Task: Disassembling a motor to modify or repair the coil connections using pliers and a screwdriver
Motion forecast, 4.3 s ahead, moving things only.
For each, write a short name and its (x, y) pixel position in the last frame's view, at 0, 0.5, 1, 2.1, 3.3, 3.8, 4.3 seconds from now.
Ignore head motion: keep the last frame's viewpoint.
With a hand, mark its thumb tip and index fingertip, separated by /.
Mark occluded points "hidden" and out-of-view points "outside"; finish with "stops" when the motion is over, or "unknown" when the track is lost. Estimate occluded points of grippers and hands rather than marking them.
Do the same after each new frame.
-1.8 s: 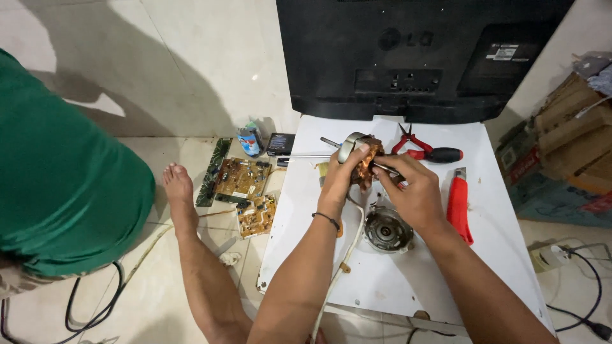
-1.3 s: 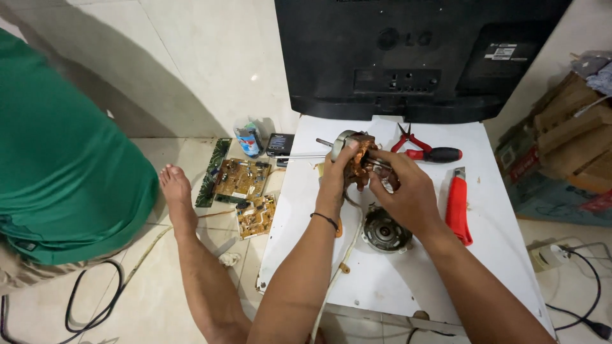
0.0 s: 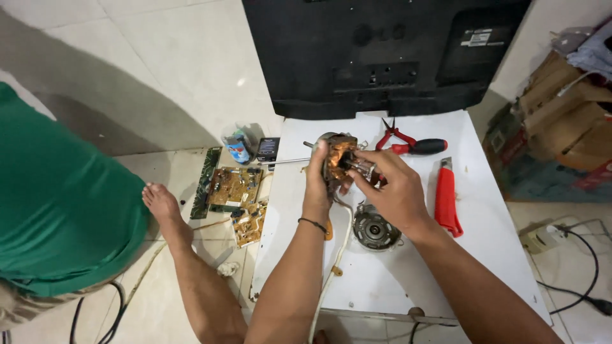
motor body with copper coils and shaft: (337, 158) (344, 163) (343, 159) (327, 150) (345, 156) (343, 158) (336, 154)
left hand: (318, 135)/(344, 145) (332, 137)/(346, 146) (331, 140)/(342, 146) (316, 137)/(331, 147) (338, 141)/(344, 150) (335, 131)/(337, 138) (325, 140)/(335, 147)
right hand: (356, 171)/(359, 151) (356, 170)/(354, 159) (359, 172)/(366, 164) (370, 162)/(373, 148) (355, 170)/(359, 154) (354, 174)/(356, 164) (355, 175)/(369, 165)

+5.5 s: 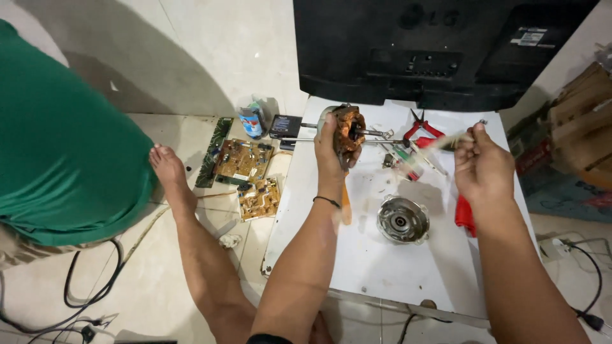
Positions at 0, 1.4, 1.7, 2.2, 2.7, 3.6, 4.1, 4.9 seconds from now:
motor body with copper coils and shaft: (343, 133) (355, 134) (350, 130) (372, 128) (379, 132) (384, 135) (387, 136) (389, 139)
round metal motor end cover: (403, 220) (401, 222) (408, 175) (421, 141) (424, 137) (415, 144) stops
long white cable: (440, 143) (395, 113) stops
left hand: (326, 117)/(349, 122) (349, 121)/(356, 129) (345, 113)/(354, 127) (386, 114)/(363, 111) (393, 125)/(373, 115) (391, 131)/(379, 120) (387, 131)/(382, 117) (395, 142)/(388, 126)
right hand: (483, 128)/(476, 128) (400, 209)/(399, 199) (412, 162)/(407, 151) (457, 133)/(428, 114) (443, 144)/(435, 111) (404, 168)/(424, 118) (410, 156)/(423, 120) (404, 163)/(421, 121)

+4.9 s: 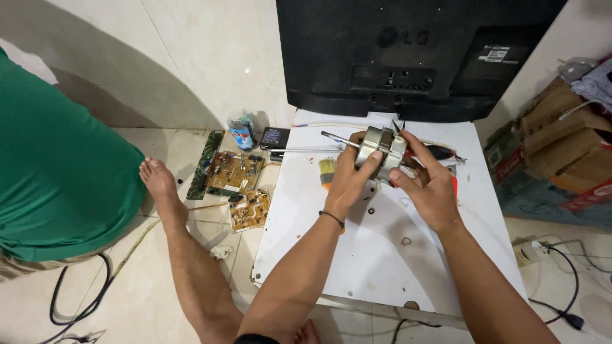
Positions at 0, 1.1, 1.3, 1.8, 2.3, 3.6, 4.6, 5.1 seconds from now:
motor body with copper coils and shaft: (374, 150) (387, 155) (386, 154) (389, 156) (394, 159) (394, 154) (388, 158) (393, 152)
round metal motor end cover: (394, 158) (411, 158) (405, 160) (408, 162) (413, 167) (414, 163) (404, 164) (411, 159)
left hand: (380, 153)/(373, 138) (381, 156)/(384, 134) (372, 147)/(385, 136) (375, 147)/(383, 146) (381, 149)/(387, 151) (385, 148)/(387, 145) (373, 146)/(382, 152) (387, 136)/(393, 134)
right hand: (389, 173)/(404, 133) (407, 160)/(413, 127) (399, 170)/(413, 134) (404, 164)/(412, 132) (391, 175)/(405, 138) (396, 175)/(411, 134) (403, 157)/(405, 134) (421, 150)/(419, 135)

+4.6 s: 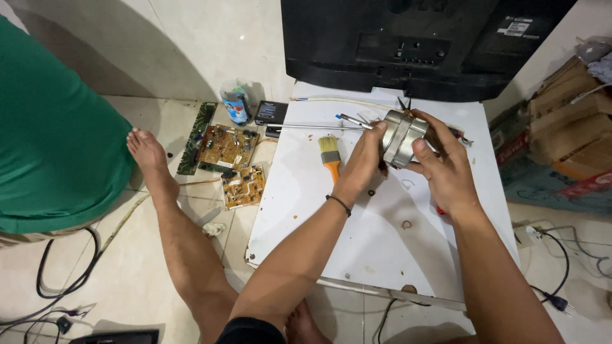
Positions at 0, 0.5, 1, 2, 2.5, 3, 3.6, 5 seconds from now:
motor body with copper coils and shaft: (395, 137) (401, 130) (413, 118) (399, 115) (394, 114) (415, 120) (397, 138) (391, 151)
round metal motor end cover: (413, 143) (420, 138) (419, 135) (404, 136) (401, 134) (420, 142) (418, 144) (416, 134)
left hand: (380, 123)/(388, 131) (398, 112)/(401, 111) (427, 157)/(403, 107) (411, 150)/(391, 99) (413, 148)/(382, 97) (417, 177)/(401, 109) (391, 183)/(405, 104) (390, 180)/(404, 118)
right hand: (414, 135)/(415, 111) (432, 129)/(430, 113) (400, 146)/(456, 111) (409, 154)/(429, 106) (429, 139)/(419, 101) (409, 143)/(436, 105) (409, 140)/(414, 125) (417, 146)/(409, 112)

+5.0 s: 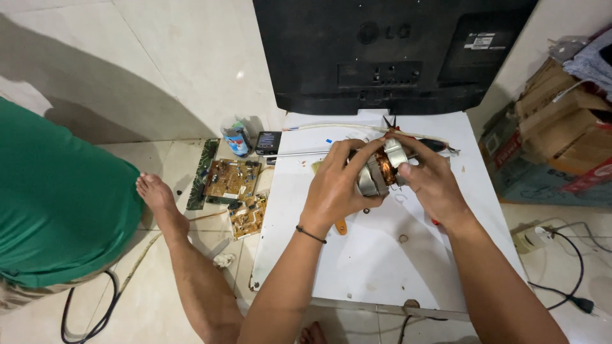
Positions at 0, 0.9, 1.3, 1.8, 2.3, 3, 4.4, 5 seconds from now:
motor body with copper coils and shaft: (375, 173) (352, 157) (341, 151) (336, 146) (333, 145) (338, 142) (352, 141) (361, 144)
round metal motor end cover: (397, 154) (370, 136) (352, 126) (345, 121) (339, 121) (344, 119) (360, 116) (371, 119)
long white cable: (368, 129) (405, 132) (433, 127) hidden hidden hidden hidden hidden
left hand: (379, 200)/(381, 141) (369, 167)/(344, 123) (362, 154)/(325, 116) (356, 152)/(318, 114) (352, 156)/(314, 115) (351, 157)/(321, 113) (360, 157)/(340, 116) (369, 163)/(352, 117)
right hand: (397, 166)/(389, 133) (450, 149)/(455, 136) (453, 134)/(453, 131) (427, 152)/(418, 129) (366, 148)/(365, 139) (368, 138)/(373, 142) (370, 150)/(371, 152) (385, 140)/(387, 146)

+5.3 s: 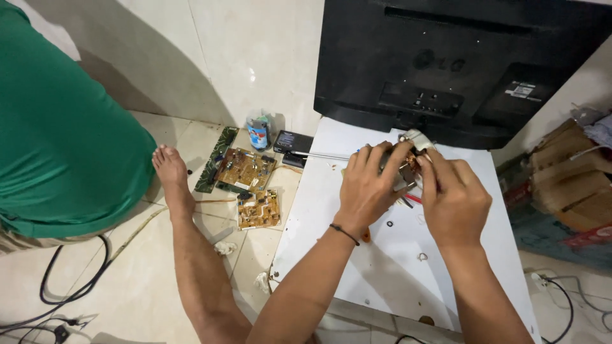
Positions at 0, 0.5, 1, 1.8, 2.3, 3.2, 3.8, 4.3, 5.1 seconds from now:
motor body with copper coils and shaft: (404, 167) (401, 165) (399, 167) (399, 175) (399, 185) (396, 189) (401, 179) (392, 198) (389, 202)
round metal motor end cover: (419, 143) (414, 142) (413, 147) (413, 157) (418, 179) (414, 185) (417, 167) (401, 181) (399, 184)
left hand: (403, 189)/(411, 140) (400, 186)/(407, 136) (401, 186)/(402, 138) (401, 197)/(404, 149) (400, 207)/(410, 156) (406, 214)/(413, 155) (422, 197)/(407, 141) (370, 164)/(407, 161) (371, 169)/(399, 167)
right hand: (425, 158)/(429, 153) (420, 164)/(428, 151) (411, 170)/(422, 142) (422, 176)/(423, 141) (430, 182)/(420, 155) (421, 186)/(413, 163) (398, 197)/(421, 154) (378, 222)/(399, 172) (379, 220)/(400, 177)

